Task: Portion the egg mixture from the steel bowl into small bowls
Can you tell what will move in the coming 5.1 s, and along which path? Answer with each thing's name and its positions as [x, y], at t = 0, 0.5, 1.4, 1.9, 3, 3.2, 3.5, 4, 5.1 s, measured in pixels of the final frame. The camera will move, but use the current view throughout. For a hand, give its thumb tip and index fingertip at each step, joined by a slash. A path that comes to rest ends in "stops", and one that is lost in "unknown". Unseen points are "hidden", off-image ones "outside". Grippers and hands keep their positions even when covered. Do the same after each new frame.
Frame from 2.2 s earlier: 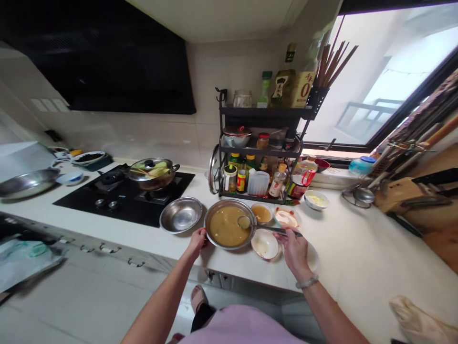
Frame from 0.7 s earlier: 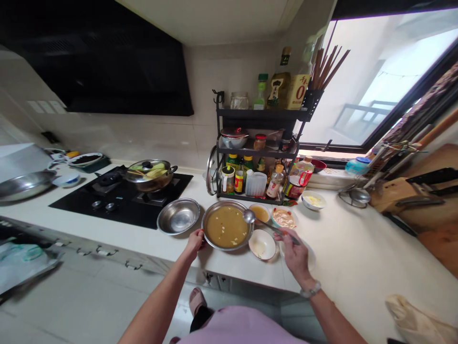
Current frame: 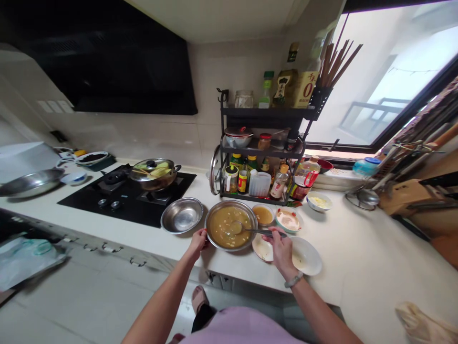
steel ladle: [255, 230] [267, 229] [319, 224] [292, 228] [255, 239] [257, 240] [277, 257] [268, 256] [248, 246]
right hand: [272, 229]/[270, 229] [287, 229]/[286, 228] [330, 240]/[327, 233] [314, 238]/[308, 234] [275, 242]/[275, 243] [282, 248]/[283, 250] [304, 273]/[306, 275] [273, 287]/[274, 277] [267, 255]/[269, 257]

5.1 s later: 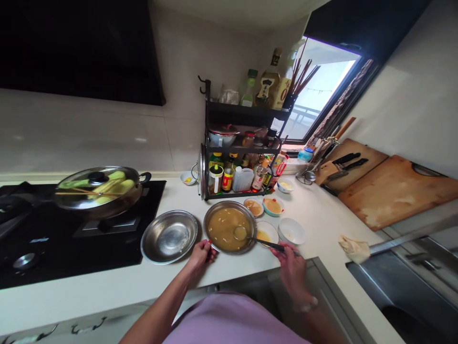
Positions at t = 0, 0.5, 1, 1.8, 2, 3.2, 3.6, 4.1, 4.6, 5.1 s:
steel ladle: [263, 242] [277, 245] [293, 248] [230, 246] [221, 245] [269, 245] [269, 240] [241, 240] [232, 238] [241, 240]

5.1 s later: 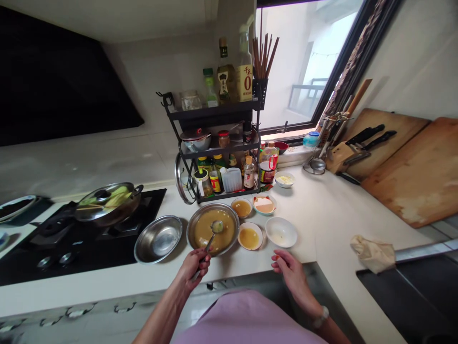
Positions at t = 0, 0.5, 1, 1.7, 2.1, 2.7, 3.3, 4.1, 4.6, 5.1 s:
steel ladle: [209, 244] [229, 246] [219, 246] [206, 247] [215, 246] [238, 254] [238, 256] [222, 242] [213, 250] [204, 249]
left hand: [210, 252]/[211, 248] [230, 257]/[232, 252] unknown
right hand: [276, 255]/[274, 252] [280, 259]/[277, 254] [283, 261]/[279, 257] [277, 259]/[275, 255] [279, 260]/[276, 257] [283, 264]/[280, 260] [284, 267]/[281, 262] [283, 266]/[280, 261] [277, 261]/[275, 257] [273, 259]/[271, 256]

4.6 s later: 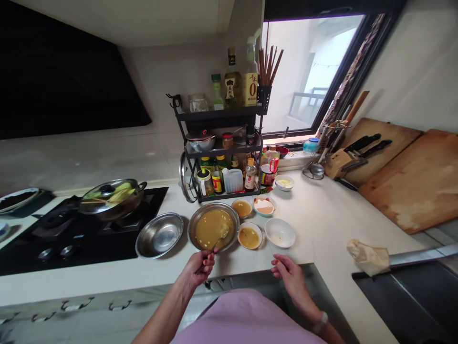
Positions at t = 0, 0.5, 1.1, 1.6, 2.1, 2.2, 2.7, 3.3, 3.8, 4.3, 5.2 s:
steel ladle: [214, 247] [205, 245] [217, 245] [233, 246] [227, 238] [217, 234] [209, 245] [210, 246] [231, 247] [236, 241] [211, 253]
left hand: [212, 255]/[214, 249] [209, 252]/[207, 251] [217, 254]/[218, 250] [235, 255]/[236, 253] [224, 255]/[228, 252] [215, 252]/[218, 248] [209, 251]/[209, 252] [211, 254]/[211, 252] [231, 255]/[233, 253] [231, 260]/[237, 256] [215, 259]/[214, 257]
right hand: [276, 259]/[274, 256] [272, 257]/[270, 255] [274, 259]/[272, 256] [282, 263]/[278, 260] [282, 266]/[279, 263] [280, 266]/[277, 263] [274, 263]/[272, 260] [272, 263]/[270, 259] [278, 264]/[274, 260] [289, 266]/[284, 262] [291, 257]/[287, 255]

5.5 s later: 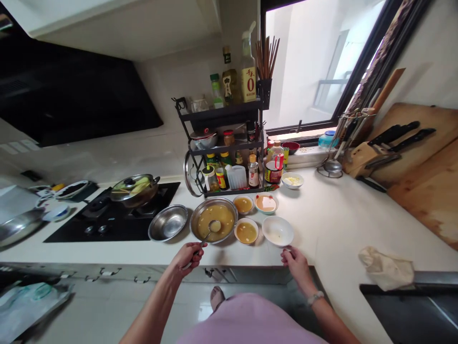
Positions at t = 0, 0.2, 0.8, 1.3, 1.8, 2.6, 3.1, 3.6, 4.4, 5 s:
steel ladle: [204, 240] [203, 238] [223, 242] [223, 233] [199, 239] [197, 241] [214, 245] [209, 243] [202, 240] [202, 240]
left hand: [205, 245]/[206, 244] [204, 244]/[206, 242] [223, 247]/[225, 247] [219, 250]/[225, 250] [197, 249]/[200, 252] [198, 246]/[200, 245] [214, 248]/[218, 246] unknown
right hand: [284, 250]/[284, 245] [283, 242]/[289, 236] [283, 238]/[284, 236] stops

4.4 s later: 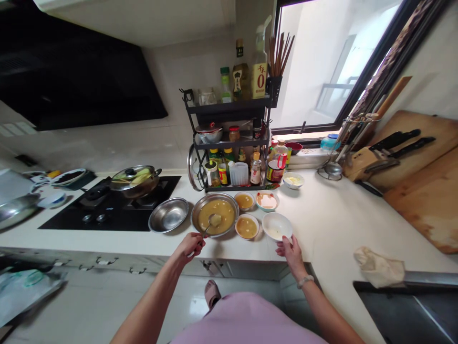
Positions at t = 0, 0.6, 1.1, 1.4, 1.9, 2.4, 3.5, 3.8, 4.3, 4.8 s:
steel ladle: [204, 233] [205, 233] [229, 238] [232, 233] [209, 229] [208, 233] [228, 236] [233, 233] [207, 230] [207, 233]
left hand: [207, 238]/[207, 238] [207, 238]/[208, 237] [229, 245]/[232, 243] [228, 247]/[234, 247] [206, 239]/[212, 241] [211, 237]/[211, 237] [227, 243]/[230, 242] [228, 248]/[234, 247] [203, 241]/[208, 245] [209, 238]/[209, 239]

